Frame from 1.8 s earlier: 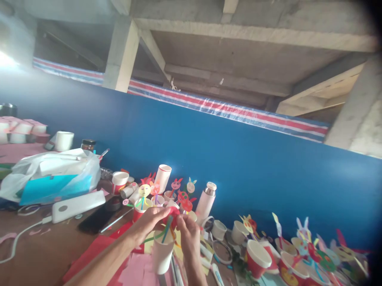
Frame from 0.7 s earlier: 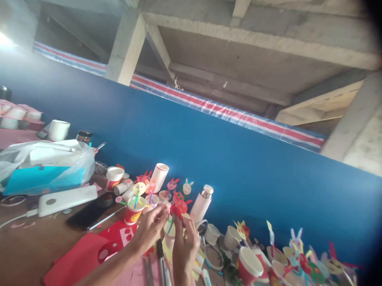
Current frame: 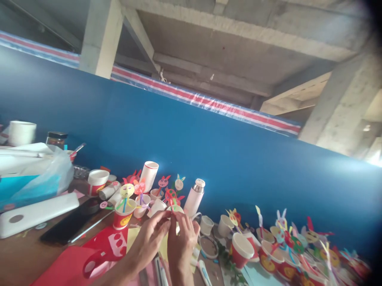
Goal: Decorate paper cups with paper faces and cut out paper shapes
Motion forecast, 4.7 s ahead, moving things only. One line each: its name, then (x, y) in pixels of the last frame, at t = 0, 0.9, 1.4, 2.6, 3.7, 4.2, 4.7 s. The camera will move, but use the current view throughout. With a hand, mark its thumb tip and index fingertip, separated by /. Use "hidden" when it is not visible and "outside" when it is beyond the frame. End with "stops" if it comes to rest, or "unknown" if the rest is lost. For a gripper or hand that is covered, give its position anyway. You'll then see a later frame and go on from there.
left hand: (173, 223)/(176, 214) (163, 212)/(161, 220) unknown
right hand: (176, 217)/(172, 215) (167, 216)/(163, 218) (162, 218)/(162, 227) (143, 230)/(140, 232) (151, 225)/(146, 226) (144, 232)/(141, 231) (142, 236)/(137, 241)

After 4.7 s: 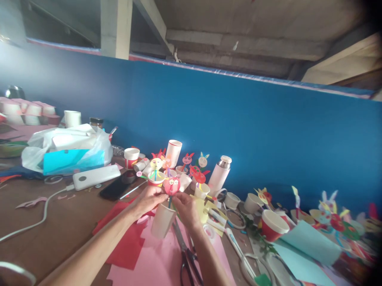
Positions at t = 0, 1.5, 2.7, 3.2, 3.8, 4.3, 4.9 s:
left hand: (171, 194)/(167, 201) (165, 192)/(155, 197) (159, 182)/(158, 183) (169, 191)/(171, 184) (174, 197)/(170, 180) (173, 197)/(167, 183) (175, 200)/(172, 191)
right hand: (174, 197)/(170, 201) (174, 210)/(171, 216) (177, 201)/(173, 207) (184, 194)/(180, 198) (188, 193)/(186, 192) (175, 198)/(176, 192) (175, 197)/(176, 193)

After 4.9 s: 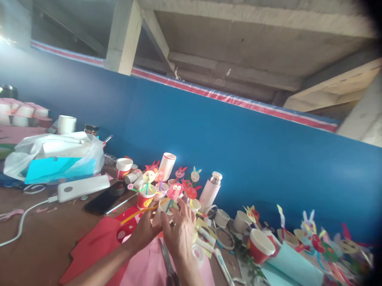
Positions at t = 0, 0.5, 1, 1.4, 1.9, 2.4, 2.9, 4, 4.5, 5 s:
right hand: (167, 213)/(167, 209) (166, 214)/(165, 212) (174, 210)/(175, 203) (177, 211)/(175, 209) (178, 214)/(176, 214) (177, 215)/(175, 214) (175, 217)/(173, 217) (173, 218)/(170, 216) (175, 223)/(169, 219) (174, 225)/(169, 222)

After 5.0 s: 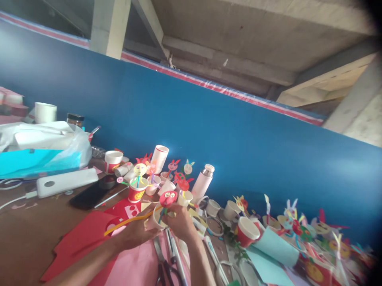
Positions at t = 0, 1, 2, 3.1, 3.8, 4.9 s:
right hand: (164, 217)/(160, 215) (161, 211)/(158, 208) (168, 209)/(165, 212) (167, 211)/(163, 212) unknown

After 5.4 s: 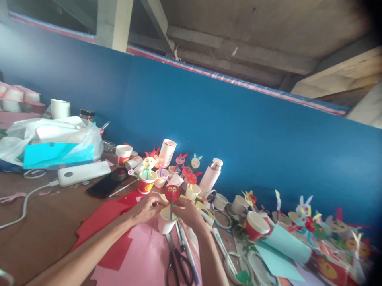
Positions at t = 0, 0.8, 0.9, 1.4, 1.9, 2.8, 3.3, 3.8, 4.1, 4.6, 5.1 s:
left hand: (161, 207)/(167, 206) (162, 208)/(166, 208) (163, 208)/(167, 208) (164, 207)/(167, 208) (164, 205)/(167, 206) (162, 206)/(168, 207) (162, 206)/(168, 207) (160, 201)/(164, 205) (150, 188)/(156, 190) (152, 183)/(155, 187) unknown
right hand: (174, 208)/(169, 204) (173, 213)/(170, 212) (173, 212)/(170, 211) (184, 206)/(182, 209) (179, 221)/(179, 218) (181, 221)/(178, 225) (180, 221)/(177, 226) (180, 222)/(177, 225) (176, 221)/(177, 198) (174, 213)/(177, 195) (183, 196)/(192, 182)

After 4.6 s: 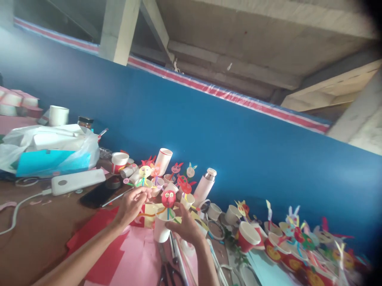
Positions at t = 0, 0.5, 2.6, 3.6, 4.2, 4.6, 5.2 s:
right hand: (168, 224)/(172, 204) (177, 206)/(187, 192) (174, 219)/(166, 223) (177, 221)/(172, 226) (179, 220)/(175, 225) (180, 219)/(180, 216) (176, 219)/(174, 220)

